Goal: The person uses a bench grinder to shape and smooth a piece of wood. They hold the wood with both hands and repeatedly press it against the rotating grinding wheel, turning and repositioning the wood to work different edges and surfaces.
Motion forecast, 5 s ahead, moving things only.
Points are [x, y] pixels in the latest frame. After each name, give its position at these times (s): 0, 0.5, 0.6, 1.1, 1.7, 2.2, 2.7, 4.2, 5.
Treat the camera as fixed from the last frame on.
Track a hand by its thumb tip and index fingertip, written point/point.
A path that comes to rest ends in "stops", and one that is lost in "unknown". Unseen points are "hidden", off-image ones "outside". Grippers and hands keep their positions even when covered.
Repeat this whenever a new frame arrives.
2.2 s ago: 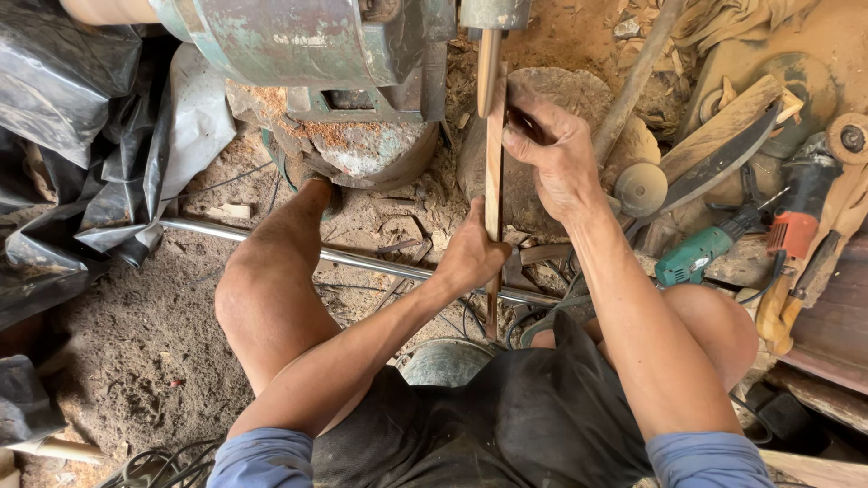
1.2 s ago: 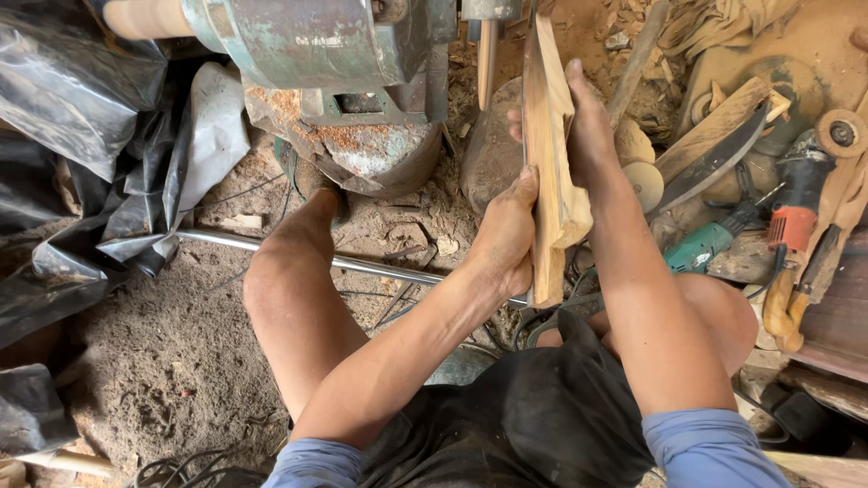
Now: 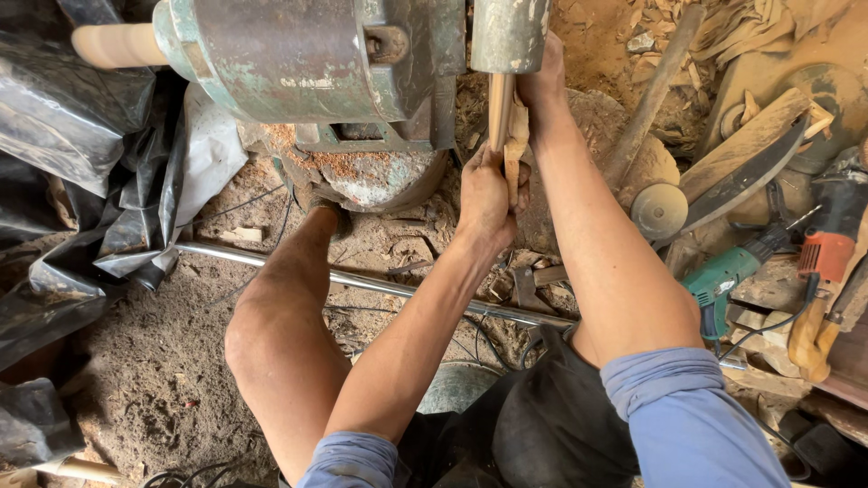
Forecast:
curved carved wooden piece: [517, 122] [515, 124] [517, 124] [510, 156] [510, 232] [509, 281] [501, 310] [585, 310] [571, 299]
left hand: [497, 151]/[518, 136] [499, 152]/[516, 139] [493, 150]/[517, 145] [495, 200]/[520, 209] [492, 311]/[520, 318] [492, 365]/[516, 376] [486, 401]/[511, 419] [556, 414]/[577, 396] [541, 398]/[565, 375]
right hand: [521, 30]/[501, 46] [519, 21]/[504, 34] [522, 24]/[504, 37] [535, 72]/[501, 81] [536, 189]/[505, 192] [530, 255]/[503, 258] [524, 294]/[502, 290] [617, 189]/[557, 187] [609, 178]/[543, 178]

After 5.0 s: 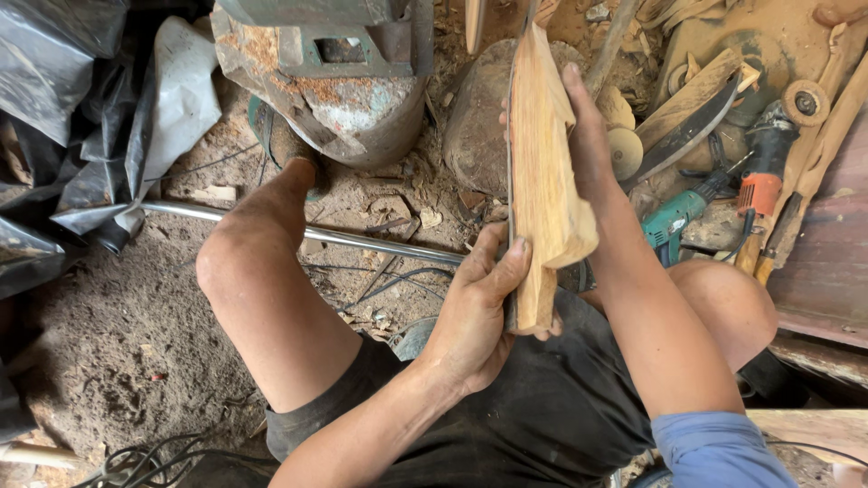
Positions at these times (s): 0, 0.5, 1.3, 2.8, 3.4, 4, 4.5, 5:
curved carved wooden piece: [542, 174] [497, 149] [490, 171] [588, 132] [532, 55] [488, 58] stops
left hand: [518, 239]/[539, 231] [481, 189]/[504, 195] [471, 211]/[497, 217] [582, 243]/[600, 216] [520, 154]/[534, 138] [468, 74]/[487, 59] [458, 73]/[488, 52] [454, 78]/[479, 66]
right hand: [572, 67]/[516, 86] [512, 34]/[489, 51] [503, 50]/[492, 85] [578, 127]/[630, 63] outside/[518, 11] outside outside/[482, 2] outside/[477, 15]

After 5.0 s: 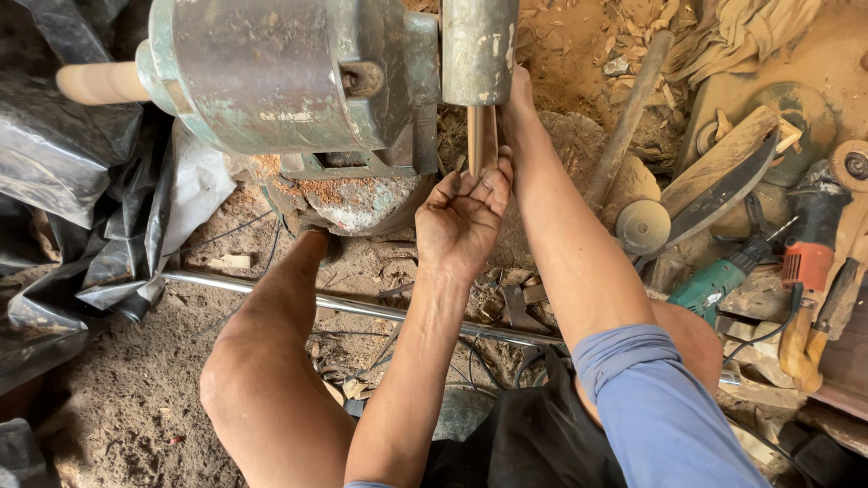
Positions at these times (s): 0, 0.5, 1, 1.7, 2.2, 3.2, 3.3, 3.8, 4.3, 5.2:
curved carved wooden piece: [491, 129] [489, 140] [490, 189] [495, 267] [492, 306] [664, 272] [653, 264] [641, 247] [704, 385] [538, 181]
left hand: [456, 175]/[482, 165] [473, 197]/[500, 199] [473, 270]/[499, 269] [483, 380]/[505, 369] [481, 444]/[502, 444] [497, 423]/[484, 374] [508, 423]/[491, 374] [561, 412]/[526, 347] [517, 265]/[505, 205] [567, 295]/[512, 241]
right hand: [503, 50]/[483, 69] [492, 56]/[482, 55] [506, 106]/[491, 92] [513, 209]/[483, 206] [511, 276]/[485, 284] [762, 267]/[644, 207] [745, 249]/[644, 206] [686, 269]/[620, 204] [686, 330]/[593, 279] [572, 122]/[540, 108]

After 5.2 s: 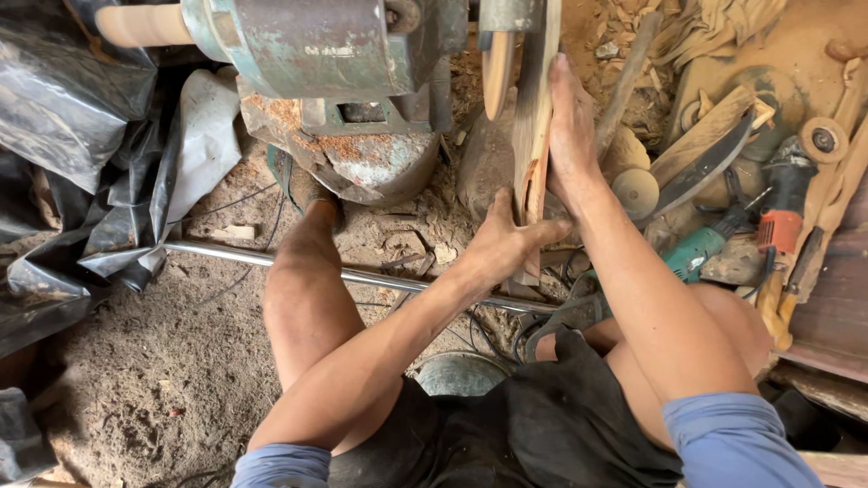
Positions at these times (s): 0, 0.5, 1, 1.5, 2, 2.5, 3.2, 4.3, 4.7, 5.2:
curved carved wooden piece: [534, 129] [510, 119] [504, 134] [500, 165] [502, 144] [503, 140] [509, 137] [494, 170] [496, 184] [499, 157]
left hand: [562, 223]/[509, 192] [530, 178]/[508, 173] [524, 199]/[499, 192] [524, 251]/[497, 236] [525, 217]/[500, 204] [525, 190]/[507, 188] [529, 174]/[514, 175] [516, 264]/[492, 247] [515, 295]/[473, 257] [523, 242]/[490, 226]
right hand: [566, 69]/[536, 69] [535, 51]/[506, 62] [524, 72]/[493, 86] [522, 111]/[493, 131] [526, 85]/[490, 101] [523, 65]/[495, 76] [529, 56]/[504, 83] [515, 127]/[489, 138] [508, 155]/[491, 143] [510, 107]/[501, 81]

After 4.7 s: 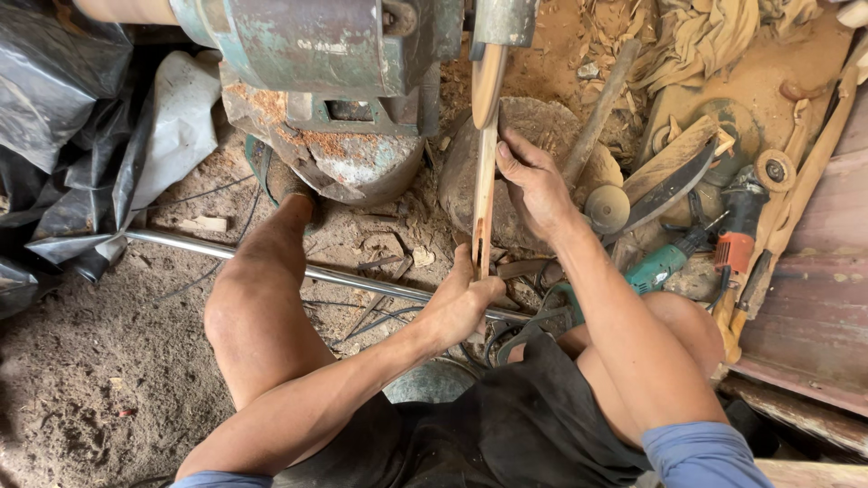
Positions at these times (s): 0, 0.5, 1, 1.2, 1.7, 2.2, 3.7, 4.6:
curved carved wooden piece: [486, 176] [490, 149] [491, 139] [490, 135] [494, 135] [485, 145] [519, 168] [485, 197]
left hand: [500, 289]/[458, 249] [511, 237]/[477, 218] [511, 200]/[486, 194] [512, 186]/[491, 185] [515, 171]/[496, 168] [504, 204]/[482, 198] [490, 307]/[445, 242] [497, 295]/[481, 240]
right hand: [499, 148]/[482, 135] [505, 99]/[496, 72] [504, 73]/[488, 55] [504, 68]/[487, 57] [509, 58]/[494, 56] [499, 88]/[495, 66] [545, 173]/[526, 139] [493, 163]/[491, 132]

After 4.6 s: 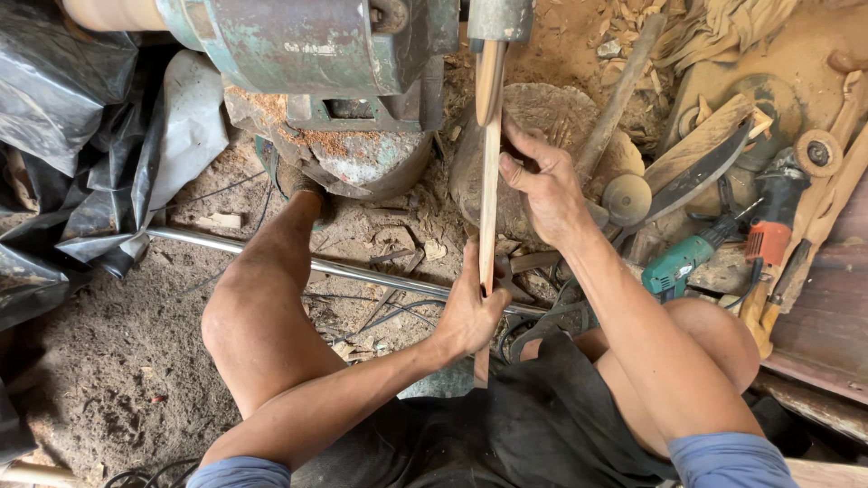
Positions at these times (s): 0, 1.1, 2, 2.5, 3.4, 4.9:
curved carved wooden piece: [490, 197] [486, 196] [488, 182] [488, 199] [515, 196] [492, 178]
left hand: [504, 297]/[487, 240] [499, 299]/[473, 232] [506, 257]/[479, 209] [501, 302]/[471, 244] [516, 317]/[475, 252] [503, 293]/[471, 231]
right hand: [496, 162]/[493, 129] [490, 170]/[487, 135] [496, 125]/[492, 103] [493, 178]/[491, 152] [539, 195]/[547, 137] [499, 143]/[505, 91]

